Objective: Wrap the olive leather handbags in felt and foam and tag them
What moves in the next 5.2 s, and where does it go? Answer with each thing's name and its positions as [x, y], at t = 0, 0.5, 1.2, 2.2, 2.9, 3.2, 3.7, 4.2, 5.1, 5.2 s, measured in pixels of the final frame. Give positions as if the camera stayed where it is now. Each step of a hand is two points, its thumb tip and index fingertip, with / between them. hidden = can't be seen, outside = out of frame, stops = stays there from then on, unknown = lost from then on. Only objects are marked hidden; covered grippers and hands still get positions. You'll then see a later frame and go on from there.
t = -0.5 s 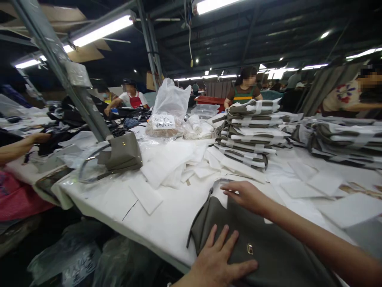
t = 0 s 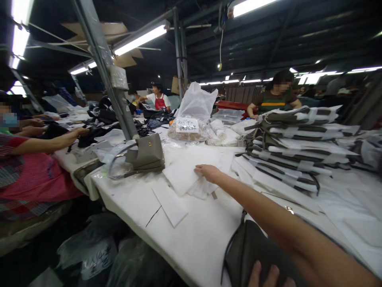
olive leather handbag: hidden hidden [285, 277] outside outside outside outside outside outside outside
thin white felt sheet: [186, 168] [195, 168] outside outside outside outside outside outside [305, 286] outside
right hand: [201, 174]/[194, 172] [231, 158]/[224, 154] outside outside outside outside outside outside [337, 281]/[318, 254] [335, 275]/[319, 259]

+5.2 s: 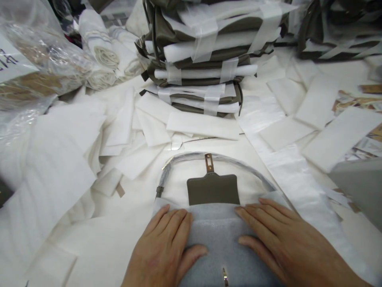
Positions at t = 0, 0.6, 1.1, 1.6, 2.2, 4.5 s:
olive leather handbag: [220, 239] [220, 248] [222, 253] [230, 252] [223, 250] [219, 248]
thin white felt sheet: [221, 250] [221, 261] [228, 272] [245, 284] outside outside
left hand: [207, 252]/[195, 219] [206, 247]/[193, 230] outside/[224, 251] outside/[234, 271] outside/[230, 277] outside
right hand: [244, 239]/[234, 216] [237, 237]/[249, 233] [232, 229]/[245, 225] [224, 192]/[219, 178] outside [325, 193]/[296, 160]

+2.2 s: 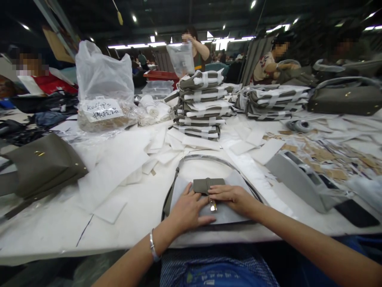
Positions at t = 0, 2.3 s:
left hand: [215, 221]/[213, 198] [207, 217]/[215, 209]
right hand: [218, 198]/[208, 199] [238, 151]/[228, 141]

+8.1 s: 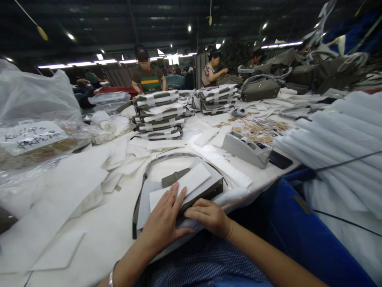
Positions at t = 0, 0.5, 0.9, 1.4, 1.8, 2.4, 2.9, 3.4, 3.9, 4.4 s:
rectangular white foam pad: [180, 187] [181, 187] [181, 185] [182, 187] [181, 185] [180, 186] [181, 189] [180, 190] [181, 189] [174, 194]
long white foam roll: [209, 210] [197, 216] [195, 217] [195, 218] [194, 216] [193, 210] hidden hidden hidden [212, 190]
left hand: [188, 226]/[185, 190] [187, 221]/[185, 189] [189, 221]/[185, 188] [187, 221]/[185, 188] [188, 221]/[185, 187] [181, 209]/[186, 188] [175, 208]/[187, 190] [191, 201]/[195, 186] [186, 201]/[196, 185] [183, 206]/[197, 191]
right hand: [191, 220]/[184, 215] [223, 204]/[215, 197] [214, 210]/[208, 206] [209, 215]/[207, 207] [201, 206]/[197, 202] [213, 196]/[209, 195] [207, 189]/[194, 187] [208, 190]/[196, 187] [227, 193]/[226, 181] [215, 190]/[215, 185]

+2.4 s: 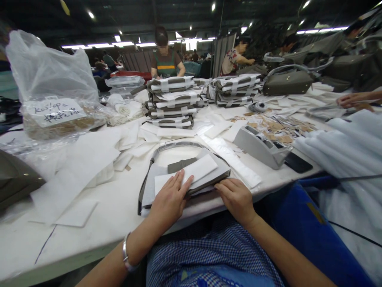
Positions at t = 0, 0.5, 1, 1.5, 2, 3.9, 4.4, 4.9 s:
olive leather handbag: [186, 179] [185, 178] [182, 180] [185, 181] [181, 178] [175, 176] [180, 178] [182, 185]
thin white felt sheet: [184, 180] [184, 180] [180, 183] [184, 184] [177, 180] [172, 177] [179, 181] [181, 188]
rectangular white foam pad: [186, 175] [187, 177] [186, 178] [187, 177] [180, 181] [172, 171] [180, 174] [182, 185]
long white foam roll: [197, 199] hidden hidden hidden [219, 182] [200, 174] hidden hidden
translucent white wrapping strip: hidden hidden hidden hidden hidden hidden [215, 207] [206, 161]
left hand: [185, 196]/[192, 178] [180, 194]/[193, 179] [196, 191]/[201, 176] [191, 190]/[203, 176] [188, 193]/[203, 181] [184, 185]/[185, 169] [190, 188]/[199, 177] [193, 201]/[203, 191]
right hand: [219, 189]/[215, 188] [214, 182]/[201, 177] [214, 182]/[202, 177] [234, 188]/[234, 176] [222, 184]/[222, 179] [205, 182]/[200, 172] [231, 180]/[223, 178] [193, 154]/[200, 156]

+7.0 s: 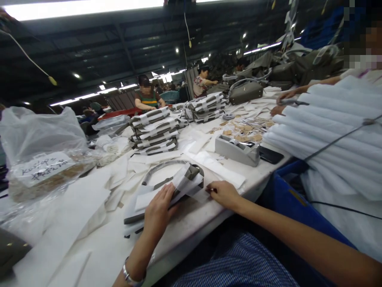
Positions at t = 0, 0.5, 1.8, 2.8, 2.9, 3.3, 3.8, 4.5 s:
translucent white wrapping strip: [192, 187] [196, 205] [198, 198] [201, 198] [201, 198] [198, 195] [203, 202] [203, 210]
left hand: [173, 200]/[175, 185] [178, 206]/[182, 198] [181, 203]/[185, 193] [180, 205]/[191, 187] [180, 210]/[195, 190] [180, 213]/[195, 193] stops
right hand: [207, 192]/[205, 194] [209, 204]/[210, 208] [181, 179]/[180, 176] [188, 182]/[185, 183] [188, 183]/[185, 183] [198, 182]/[189, 181] [224, 215]/[209, 216] [226, 243]/[215, 241]

